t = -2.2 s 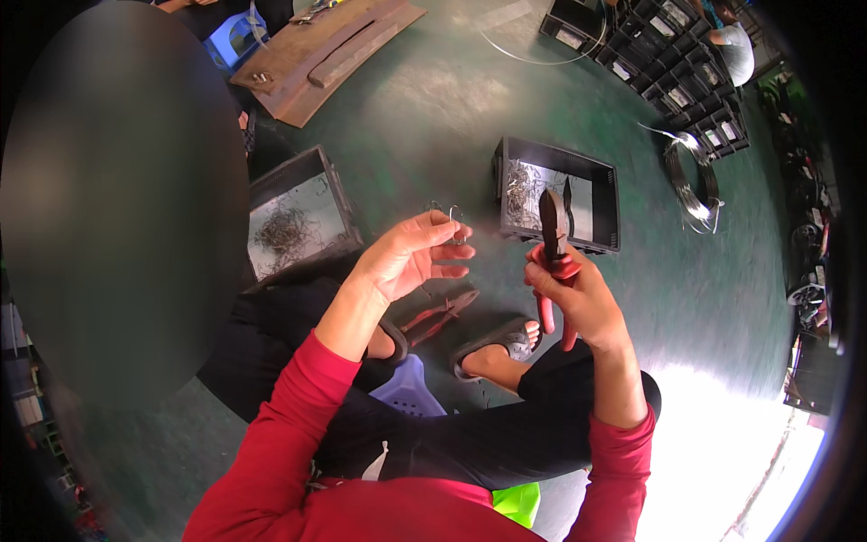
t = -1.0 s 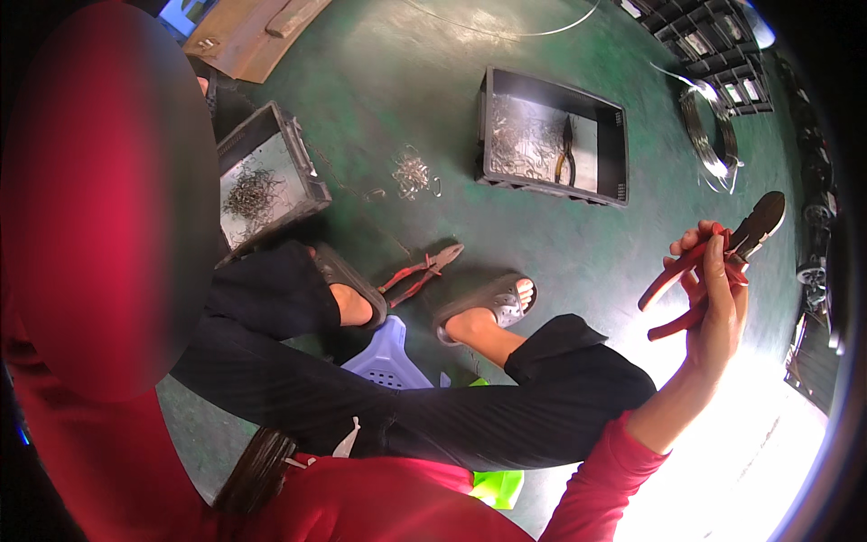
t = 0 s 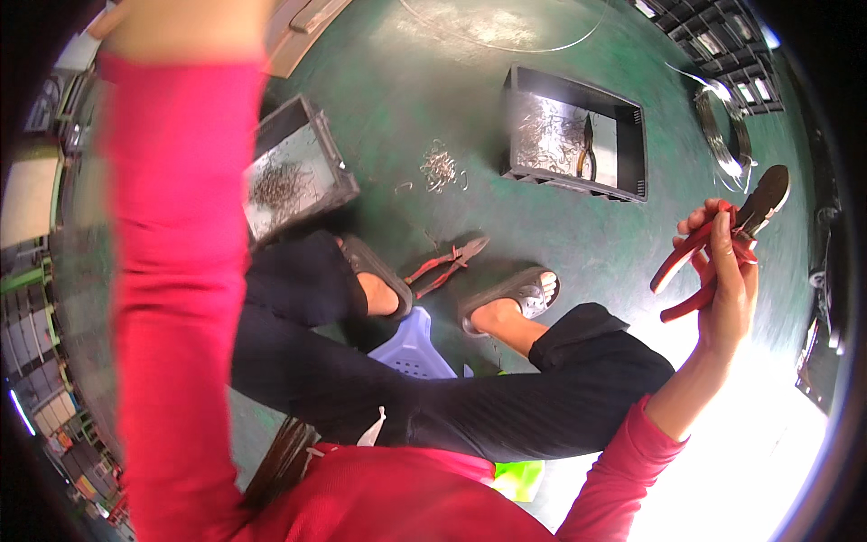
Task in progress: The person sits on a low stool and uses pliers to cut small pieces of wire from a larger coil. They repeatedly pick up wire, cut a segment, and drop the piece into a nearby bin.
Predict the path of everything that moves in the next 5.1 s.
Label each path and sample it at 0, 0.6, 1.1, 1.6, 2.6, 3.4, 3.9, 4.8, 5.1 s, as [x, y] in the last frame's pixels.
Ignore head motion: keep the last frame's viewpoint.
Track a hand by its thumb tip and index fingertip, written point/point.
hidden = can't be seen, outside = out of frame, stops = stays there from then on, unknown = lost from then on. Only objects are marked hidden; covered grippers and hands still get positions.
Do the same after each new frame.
red-handled pliers: [736, 230] [699, 210] [566, 230] [511, 257] [547, 252] [550, 243] [538, 225] [505, 250] [533, 231]
short bent wire piece: [405, 184] [405, 192] [470, 161] [440, 206] [488, 205] [493, 204] [390, 189] [449, 174] [461, 170]
right hand: [723, 215]/[704, 204] [673, 206]/[668, 196] [535, 258]/[545, 246] [478, 296]/[488, 276] [510, 262]/[533, 254] [523, 244]/[540, 231] [513, 252]/[519, 223] [472, 278]/[482, 259] [517, 245]/[539, 229]

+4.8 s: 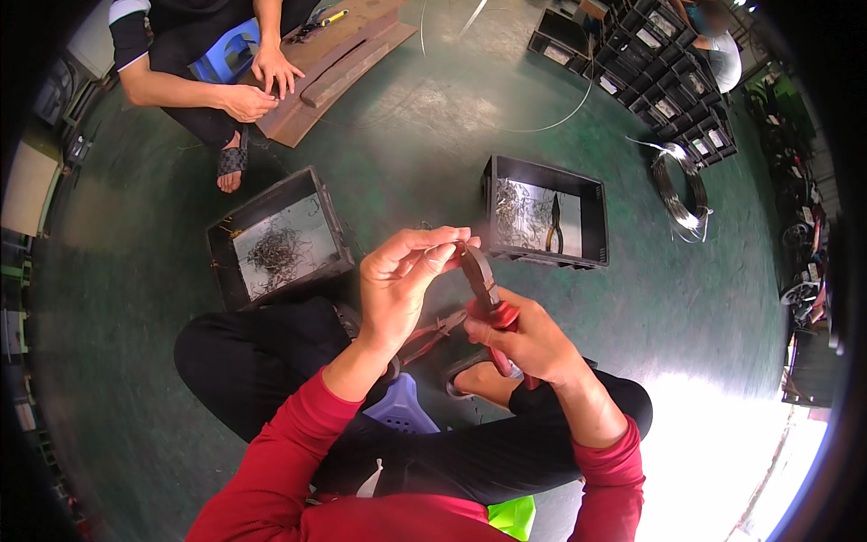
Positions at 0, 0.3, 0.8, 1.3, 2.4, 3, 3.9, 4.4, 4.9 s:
red-handled pliers: [493, 306] [513, 292] [502, 302] [500, 303] [499, 312] [507, 307] [498, 300] [496, 305] [546, 274]
short bent wire piece: [461, 245] [462, 244] [464, 252] [463, 255] [463, 265] [475, 263] [468, 249] [469, 252] [484, 229]
left hand: [445, 249]/[456, 234] [432, 240]/[448, 233] [445, 253]/[469, 252] [450, 263]/[468, 248] [448, 269]/[466, 265] [460, 269]/[477, 261] [449, 264]/[465, 237] [449, 265]/[471, 240] [438, 320]/[429, 298]
right hand: [468, 328]/[474, 315] [500, 303]/[517, 291] [484, 321]/[489, 309] [483, 325]/[493, 313] [482, 333]/[491, 327] [482, 318]/[499, 312] [480, 318]/[494, 311] [481, 323]/[491, 321] [519, 273]/[527, 287]

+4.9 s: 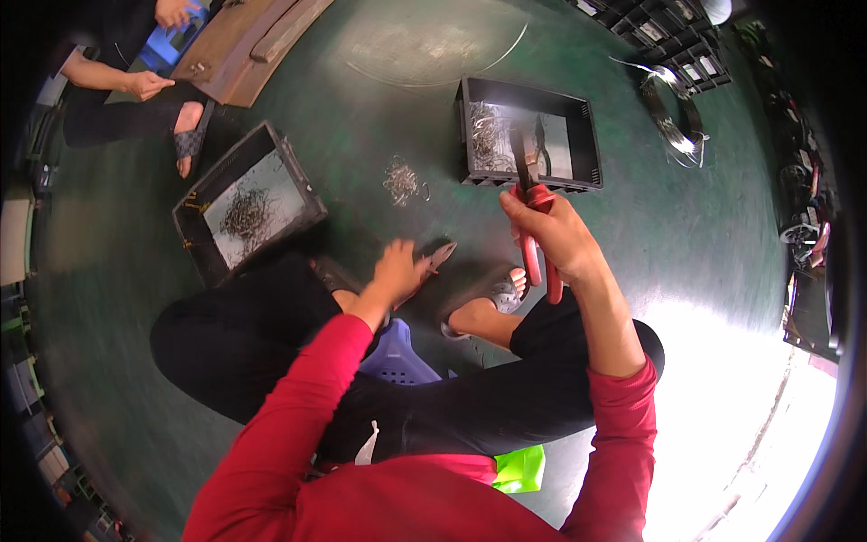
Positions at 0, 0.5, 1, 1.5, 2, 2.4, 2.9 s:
red-handled pliers: [532, 198] [548, 187] [493, 179] [450, 172] [449, 174] [453, 180] [462, 183]
red-and-black-handled pliers: [428, 266] [431, 257] [397, 173] [378, 190] [373, 202] [355, 219] [350, 218]
short bent wire piece: [452, 152] [467, 125] [480, 101] [432, 100] [427, 104] [422, 110] [429, 117]
left hand: [423, 259]/[411, 237] [421, 286]/[409, 269] [397, 225]/[400, 188] [383, 237]/[378, 179] [380, 242]/[383, 193] [381, 261]/[387, 210] [389, 263]/[395, 214]
right hand: [500, 199]/[512, 215] [528, 181]/[524, 202] [461, 166]/[470, 193] [416, 174]/[437, 201] [419, 180]/[438, 201] [426, 189]/[464, 190] [438, 193]/[478, 186]

